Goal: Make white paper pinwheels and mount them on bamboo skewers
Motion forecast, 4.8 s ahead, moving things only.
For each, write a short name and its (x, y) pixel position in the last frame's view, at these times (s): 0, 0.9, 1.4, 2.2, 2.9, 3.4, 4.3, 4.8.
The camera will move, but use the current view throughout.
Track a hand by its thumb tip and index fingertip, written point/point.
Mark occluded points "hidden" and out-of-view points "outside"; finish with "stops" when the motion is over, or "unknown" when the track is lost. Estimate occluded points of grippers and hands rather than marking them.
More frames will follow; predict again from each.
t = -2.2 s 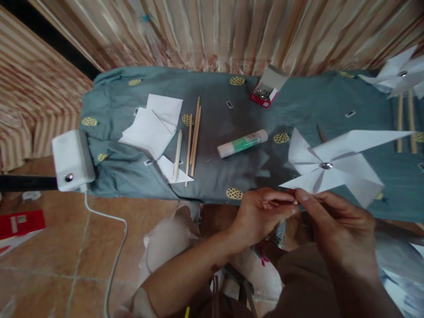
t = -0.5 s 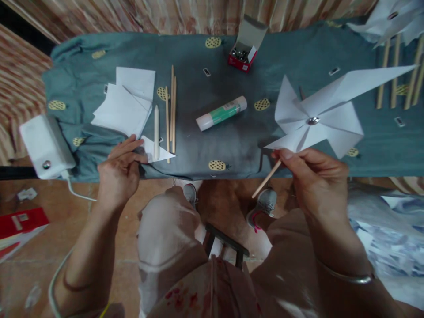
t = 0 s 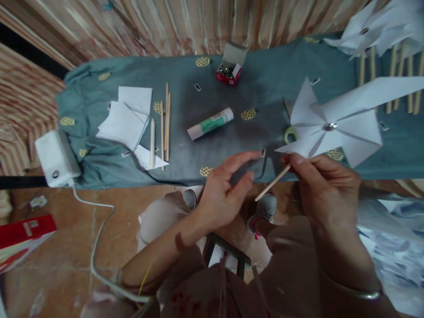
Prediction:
white paper pinwheel: (330, 126) (284, 103) (277, 103) (291, 114) (286, 114) (290, 120) (288, 123) (292, 122)
bamboo skewer: (289, 166) (265, 148) (259, 151) (261, 153) (257, 154) (256, 158) (252, 156) (255, 154)
silver thumbtack: (330, 126) (284, 103) (277, 103) (291, 114) (285, 114) (290, 120) (290, 122) (294, 121)
left hand: (251, 173)/(263, 157) (274, 146)/(269, 150) (271, 146)/(264, 148) (272, 155)/(264, 156) (262, 156)/(260, 156) (260, 161)/(256, 161) (256, 157)/(254, 157) (262, 156)/(258, 156)
right hand: (291, 158)/(290, 161) (266, 134)/(266, 147) (318, 114)/(298, 136) (301, 121)/(302, 117) (303, 122)/(290, 139) (295, 122)/(294, 121) (290, 121)/(288, 119) (295, 121)/(292, 121)

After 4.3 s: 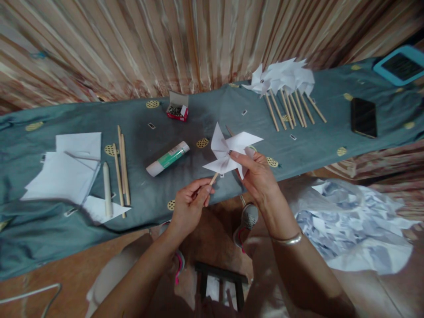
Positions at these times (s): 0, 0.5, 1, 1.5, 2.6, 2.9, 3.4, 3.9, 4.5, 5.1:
white paper pinwheel: (230, 153) (232, 153) (230, 155) (220, 164) (212, 170) (211, 170) (210, 168) stops
bamboo skewer: (211, 184) (213, 182) (202, 174) (210, 175) stops
silver thumbtack: (230, 153) (232, 153) (230, 155) (220, 165) (212, 172) (211, 172) (211, 170) (210, 165) (214, 169) (212, 170)
left hand: (215, 185)/(214, 183) (218, 184)/(217, 182) (211, 174)/(210, 169) (200, 167)/(209, 163) (215, 176)/(210, 170) (213, 174)/(210, 169) (211, 171)/(209, 169) (211, 166)/(208, 164) (215, 168)/(211, 166) (211, 168)/(209, 165)
right hand: (229, 153)/(229, 150) (232, 153)/(232, 152) (229, 156)/(229, 153) (220, 167)/(222, 165) (212, 172)/(215, 168) (211, 173)/(216, 170) (211, 173)/(216, 169) (232, 165)/(238, 154) (215, 172)/(214, 168) (217, 173)/(217, 174)

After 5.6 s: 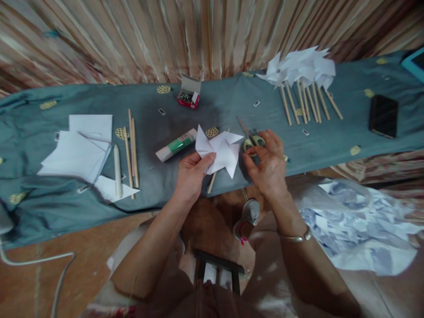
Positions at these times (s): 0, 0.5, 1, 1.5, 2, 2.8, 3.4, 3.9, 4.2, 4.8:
white paper pinwheel: (218, 150) (228, 163) (227, 166) (228, 167) (229, 167) (229, 168) (228, 168) (212, 153) stops
left hand: (219, 154)/(216, 152) (228, 166)/(224, 166) (228, 168)/(224, 172) (229, 169)/(225, 173) (233, 170)/(229, 172) (233, 172)/(230, 170) (232, 169)/(229, 171) (211, 156)/(208, 153) stops
right hand: (246, 154)/(245, 154) (245, 169)/(241, 164) (238, 174)/(235, 170) (235, 174)/(231, 174) (234, 174)/(230, 173) (232, 173)/(231, 169) (231, 174)/(231, 169) (257, 146)/(253, 143) (245, 157)/(241, 154) (234, 165)/(229, 166)

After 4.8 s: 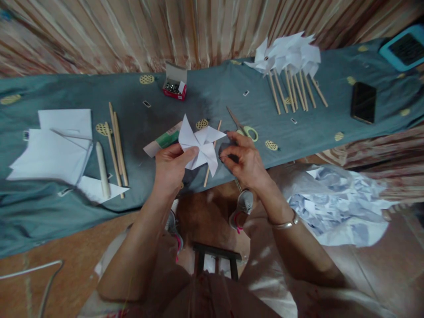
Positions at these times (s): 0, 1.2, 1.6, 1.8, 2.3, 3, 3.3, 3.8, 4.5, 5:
white paper pinwheel: (200, 146) (201, 145) (203, 145) (204, 145) (206, 146) (205, 145) (206, 146) (208, 147) (211, 148) (215, 148)
left hand: (199, 148)/(195, 144) (199, 147)/(196, 144) (201, 147)/(199, 144) (203, 148)/(200, 145) (204, 148)/(201, 144) (205, 148)/(201, 145) (205, 148)/(202, 145) (207, 149)/(203, 145) (211, 150)/(208, 150) (216, 152)/(212, 149)
right hand: (225, 156)/(221, 158) (231, 158)/(226, 157) (236, 157)/(228, 156) (233, 158)/(227, 157) (236, 157)/(226, 157) (229, 159)/(225, 163) (232, 161)/(227, 162) (237, 159)/(231, 158) (238, 163)/(231, 165) (238, 157)/(240, 158)

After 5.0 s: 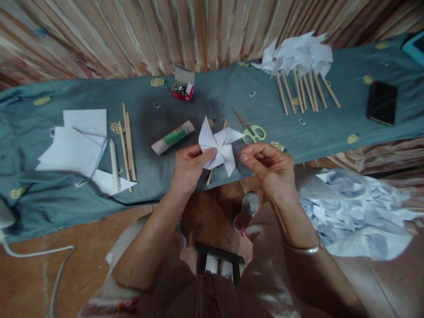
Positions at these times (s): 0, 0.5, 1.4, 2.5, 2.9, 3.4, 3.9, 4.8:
left hand: (219, 151)/(216, 147) (222, 152)/(218, 149) (224, 152)/(220, 150) (216, 154)/(215, 155) stops
right hand: (240, 156)/(242, 156) (231, 160)/(234, 159) (232, 158)/(235, 159) (224, 148)/(225, 147) (220, 147)/(222, 150) (220, 149)/(223, 151) (219, 150)/(224, 151) (218, 153)/(223, 154)

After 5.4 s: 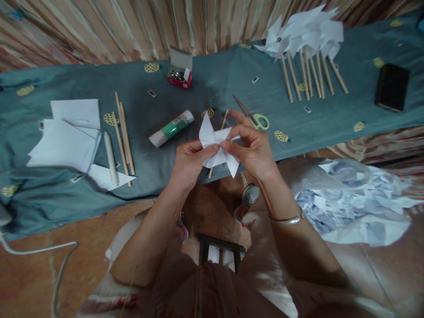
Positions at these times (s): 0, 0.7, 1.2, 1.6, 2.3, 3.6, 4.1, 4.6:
white paper pinwheel: (220, 145) (200, 132) (200, 131) (196, 133) (195, 135) (202, 138) (219, 146) (220, 146)
silver thumbtack: hidden (231, 141) hidden hidden hidden (227, 148) (223, 153) (222, 150)
left hand: (221, 146)/(218, 146) (201, 133)/(197, 130) (200, 134)/(197, 131) (197, 137)/(194, 134) (195, 137)/(193, 135) (202, 142)/(199, 139) (218, 148)/(217, 146) (223, 148)/(219, 145)
right hand: (218, 143)/(225, 145) (246, 136)/(242, 137) (229, 143)/(226, 148) (228, 150)/(223, 151) (223, 149)/(219, 151) (234, 150)/(228, 153) (227, 155)/(222, 159) (223, 152)/(223, 151)

